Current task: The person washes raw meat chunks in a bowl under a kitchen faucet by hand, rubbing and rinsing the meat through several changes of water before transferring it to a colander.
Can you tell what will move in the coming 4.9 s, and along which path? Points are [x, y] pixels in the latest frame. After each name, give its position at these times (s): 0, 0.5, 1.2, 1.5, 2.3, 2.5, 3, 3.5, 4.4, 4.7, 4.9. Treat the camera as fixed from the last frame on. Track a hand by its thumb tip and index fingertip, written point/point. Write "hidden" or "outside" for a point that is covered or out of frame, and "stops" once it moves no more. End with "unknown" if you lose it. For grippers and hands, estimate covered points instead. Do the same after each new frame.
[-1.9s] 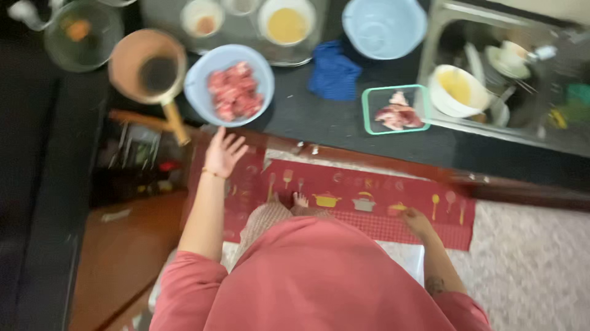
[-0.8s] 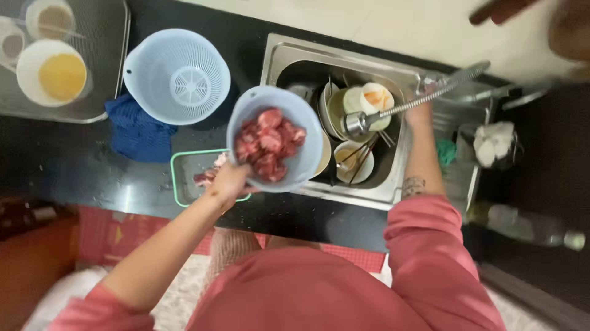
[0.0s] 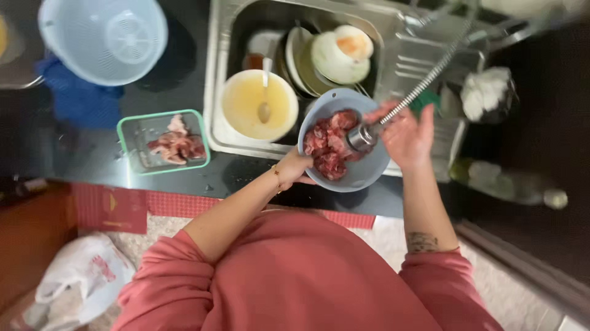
light blue plastic bowl: [344, 140] [334, 144] [326, 147] [347, 156] [343, 160] stops
raw meat chunks: [330, 144] [318, 153] [318, 149] [332, 158] [329, 165] [332, 166] [327, 165] [335, 171] [337, 171] [324, 170] [350, 168]
left hand: [315, 165]/[314, 144] [305, 172]/[306, 159] [303, 174]/[301, 157] [317, 176]/[315, 158] [315, 179]/[310, 159] [314, 179]/[309, 160] [314, 180]/[310, 160] [315, 179]/[313, 164] [315, 177]/[312, 159] stops
right hand: [435, 106]/[384, 105] [320, 143]/[324, 128] [337, 127]/[344, 136] [333, 149]/[357, 132] [339, 129]/[346, 137] [339, 134]/[347, 134] [324, 159]/[331, 136] [341, 147]/[343, 139] [332, 152]/[338, 146] [323, 170]/[323, 157] [315, 172]/[318, 154]

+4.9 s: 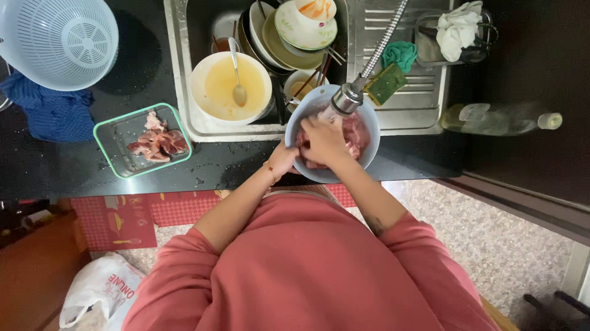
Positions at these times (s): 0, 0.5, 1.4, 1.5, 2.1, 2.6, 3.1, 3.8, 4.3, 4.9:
raw meat chunks: [337, 139] [329, 145] [320, 141] [321, 140] [315, 137] [317, 139] [318, 131] [329, 140] [330, 139] [316, 134]
left hand: [302, 152]/[299, 140] [302, 153]/[299, 138] [305, 154]/[302, 140] [301, 151]/[300, 141] [300, 153]/[298, 139] [301, 151]/[299, 139] [302, 150]/[294, 133] [303, 151]/[296, 137] [302, 159]/[299, 139] [278, 162]/[282, 141]
right hand: [303, 149]/[304, 130] [332, 116]/[331, 105] [317, 157]/[328, 127] [322, 153]/[328, 124] [318, 167]/[323, 128] [330, 126]/[338, 125] [315, 157]/[305, 135] [378, 66]/[379, 56] outside [358, 109]/[345, 109]

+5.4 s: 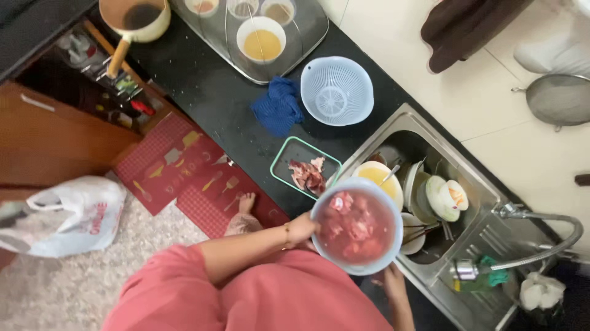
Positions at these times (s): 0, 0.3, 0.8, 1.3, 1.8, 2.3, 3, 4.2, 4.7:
light blue plastic bowl: [357, 226] [299, 171] [241, 117] [241, 117] [247, 116] stops
raw meat chunks: [354, 225] [298, 173] [223, 107] [240, 125] [244, 119] [249, 121] [262, 133] [252, 125] [253, 128]
left hand: [317, 233]/[328, 221] [267, 188]/[269, 177] [215, 140]/[219, 133] [217, 131]/[222, 123] [220, 127]/[221, 125] [225, 119]/[221, 96] [266, 133]/[266, 119] [263, 115]/[256, 112] [255, 116]/[252, 111]
right hand: [382, 260]/[377, 258] [357, 203]/[359, 202] [223, 138]/[224, 98] [245, 128]/[245, 110] [251, 123]/[253, 101] [277, 118]/[273, 111] [285, 139]/[285, 131] [295, 158]/[295, 152] [285, 154]/[285, 147]

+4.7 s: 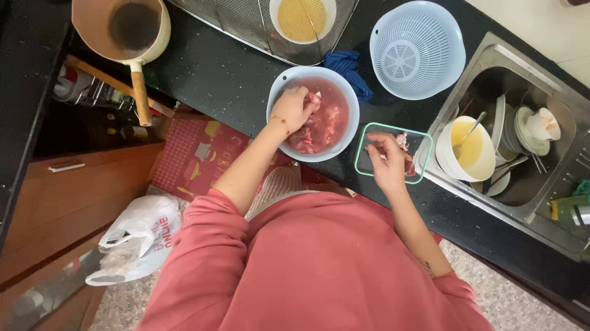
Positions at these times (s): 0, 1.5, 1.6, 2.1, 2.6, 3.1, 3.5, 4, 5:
left hand: [315, 106]/[307, 100] [310, 101]/[302, 97] [313, 107]/[310, 89] [318, 109]/[306, 99] [308, 100]/[304, 97] [309, 98]/[304, 95] [306, 97]/[303, 93] [308, 98]/[305, 92] [315, 114]/[310, 97]
right hand: [370, 145]/[369, 138] [323, 103]/[322, 104] [320, 106]/[321, 105] [321, 111]/[323, 94] [311, 108]/[322, 102] [316, 106]/[319, 99] [322, 105]/[321, 99] [334, 97]/[332, 99] [334, 103]/[330, 103]

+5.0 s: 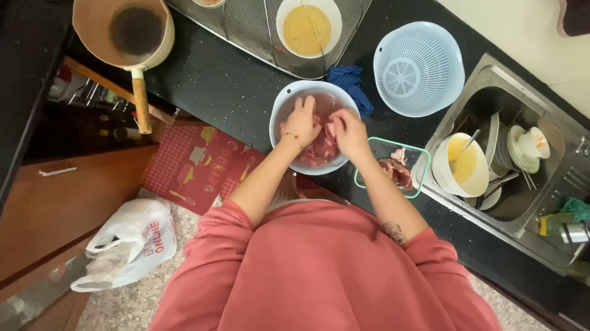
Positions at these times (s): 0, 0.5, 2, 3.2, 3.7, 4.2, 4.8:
raw meat chunks: [321, 138] [318, 135] [326, 142] [336, 131] [333, 133] [329, 133] [316, 138]
left hand: [318, 127]/[313, 111] [315, 120]/[311, 103] [313, 156]/[325, 145] [321, 152]/[328, 150] [305, 163]/[314, 161] [297, 162]/[303, 157] [299, 156]/[296, 148]
right hand: [336, 118]/[332, 117] [333, 122]/[333, 121] [331, 132]/[339, 128] unknown

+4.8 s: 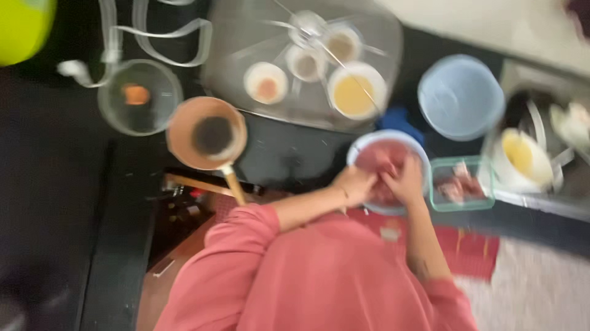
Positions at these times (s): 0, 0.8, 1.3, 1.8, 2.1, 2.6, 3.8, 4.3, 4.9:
left hand: [376, 194]/[370, 187] [370, 176]/[364, 169] [376, 164]/[372, 155] [375, 165]/[366, 151] [370, 154]/[361, 154] [372, 143]/[367, 150] [383, 173]/[378, 163] [384, 174]/[374, 162] [382, 173]/[368, 165]
right hand: [384, 173]/[401, 156] [381, 168]/[387, 164] [411, 158]/[405, 150] [386, 165]/[389, 150] [382, 171]/[384, 153] [359, 185]/[364, 176] [404, 158]/[399, 162] [395, 174]/[397, 167] [421, 176]/[423, 163]

